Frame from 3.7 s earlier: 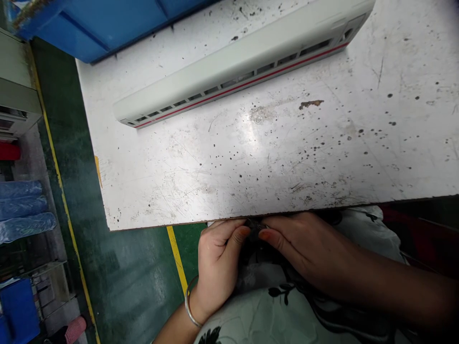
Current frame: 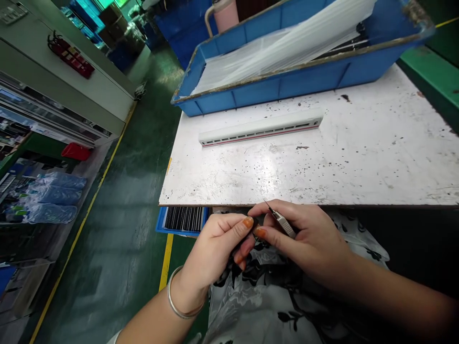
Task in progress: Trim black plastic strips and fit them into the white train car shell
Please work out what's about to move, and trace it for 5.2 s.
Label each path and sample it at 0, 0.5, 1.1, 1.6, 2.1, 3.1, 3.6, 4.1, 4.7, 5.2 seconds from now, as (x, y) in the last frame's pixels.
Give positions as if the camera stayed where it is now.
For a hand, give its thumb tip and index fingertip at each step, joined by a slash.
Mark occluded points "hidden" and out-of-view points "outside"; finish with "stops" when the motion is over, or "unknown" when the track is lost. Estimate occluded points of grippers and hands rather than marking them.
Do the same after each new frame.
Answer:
black plastic strip: (252, 230) (258, 218) (259, 209) (267, 207) (262, 208) (263, 207) (264, 213) stops
silver craft knife: (284, 224) (297, 211) (303, 210) (307, 207) (303, 206) (278, 203) (277, 209) (281, 208) hidden hidden
left hand: (255, 219)/(248, 250) (256, 221)/(264, 244) (260, 213)/(258, 242) (266, 210)/(256, 244) (270, 217)/(267, 233) (267, 216)/(263, 240) (271, 221)/(275, 242) (272, 222)/(276, 242) (273, 218)/(272, 241) (271, 220)/(266, 243)
right hand: (259, 226)/(251, 217) (264, 208)/(266, 219) (270, 209)/(256, 199) (272, 209)/(260, 201) (266, 209)/(260, 204) (268, 211)/(271, 213) (272, 212)/(274, 220) (273, 214)/(279, 218) (273, 215)/(283, 222) (272, 216)/(286, 228)

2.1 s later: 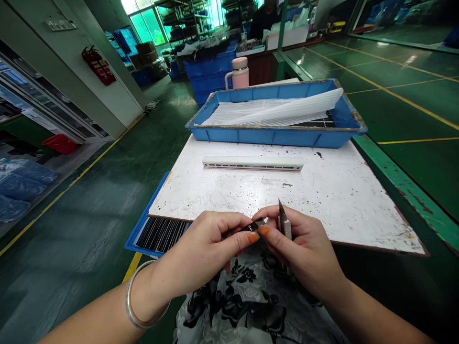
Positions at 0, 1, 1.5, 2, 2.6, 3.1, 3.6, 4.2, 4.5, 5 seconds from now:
silver craft knife: (286, 226) (268, 223) (266, 228) (270, 227) hidden hidden hidden (270, 230) hidden hidden
left hand: (261, 232)/(256, 248) (259, 232)/(252, 254) (261, 236)/(262, 257) (262, 237)/(262, 258) (263, 235)/(259, 257) (261, 236)/(254, 258) (261, 237)/(256, 259) (264, 240)/(261, 261) stops
right hand: (259, 225)/(253, 222) (260, 228)/(261, 231) (262, 229)/(262, 238) (264, 230)/(267, 236) (263, 231)/(270, 240) (263, 232)/(272, 246) (262, 233)/(267, 243) (262, 236)/(268, 242) (263, 236)/(271, 248) (263, 237)/(273, 243)

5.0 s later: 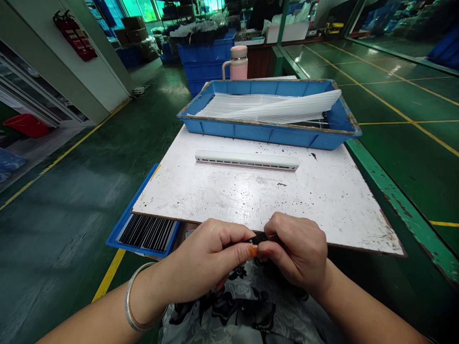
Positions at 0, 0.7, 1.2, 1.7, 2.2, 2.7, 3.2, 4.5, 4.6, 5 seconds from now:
black plastic strip: (255, 239) (253, 236) (248, 233) (245, 243) (243, 239) (240, 230) (241, 234) stops
silver craft knife: hidden hidden (273, 222) (282, 222) (287, 220) (297, 193) (262, 236) (252, 233) stops
left hand: (264, 249)/(258, 267) (259, 244)/(253, 264) (260, 241)/(254, 258) (254, 248)/(255, 256) (254, 242)/(249, 258) (254, 235)/(243, 251) (244, 234)/(247, 249) (240, 235)/(242, 249) (240, 233)/(243, 248) (239, 234)/(239, 250)
right hand: (261, 244)/(270, 248) (268, 252)/(276, 249) (273, 228)/(262, 234) (266, 216)/(266, 227) (267, 215)/(272, 213) (297, 195)/(290, 190) (264, 243)/(264, 257) (253, 239)/(252, 251) (253, 239)/(251, 251) (254, 239)/(249, 248)

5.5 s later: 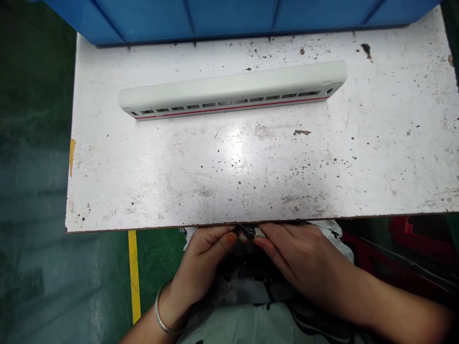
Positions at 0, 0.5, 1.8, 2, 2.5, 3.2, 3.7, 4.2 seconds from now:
white train car shell: (232, 92) (232, 92) (232, 92) (232, 92) (232, 92) (232, 92) (230, 86) (225, 37)
black plastic strip: (237, 230) (238, 235) (203, 282) (185, 295) outside hidden (246, 80) (280, 92)
silver craft knife: (259, 232) (259, 234) (303, 277) (307, 203) (353, 132) hidden hidden hidden
left hand: (240, 232)/(241, 254) (239, 237)/(248, 252) (208, 249)/(228, 277) (195, 248)/(217, 281) (169, 232)/(203, 284) unknown
right hand: (261, 239)/(256, 239) (259, 239)/(260, 246) (270, 242)/(261, 229) (285, 196)/(283, 175) (334, 137)/(338, 125) (225, 166)/(188, 160) (259, 57)/(239, 110) (247, 56)/(223, 90)

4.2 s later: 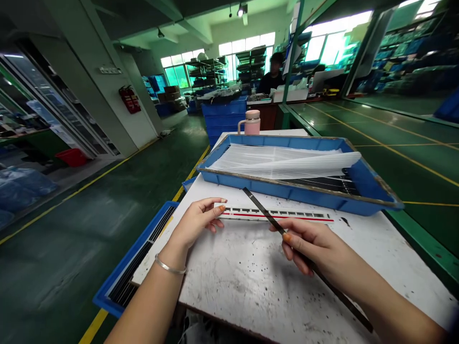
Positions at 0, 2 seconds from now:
white train car shell: (273, 215) (273, 225)
black plastic strip: (293, 244) (273, 226)
left hand: (228, 207)/(226, 202) (228, 224)/(231, 213)

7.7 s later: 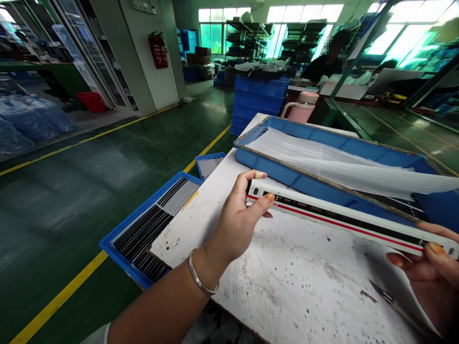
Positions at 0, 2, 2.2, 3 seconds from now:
white train car shell: (337, 216) (361, 214) (399, 221) (348, 214)
black plastic strip: (337, 216) (362, 218) (400, 226) (347, 218)
right hand: (417, 241)/(420, 226) outside outside outside

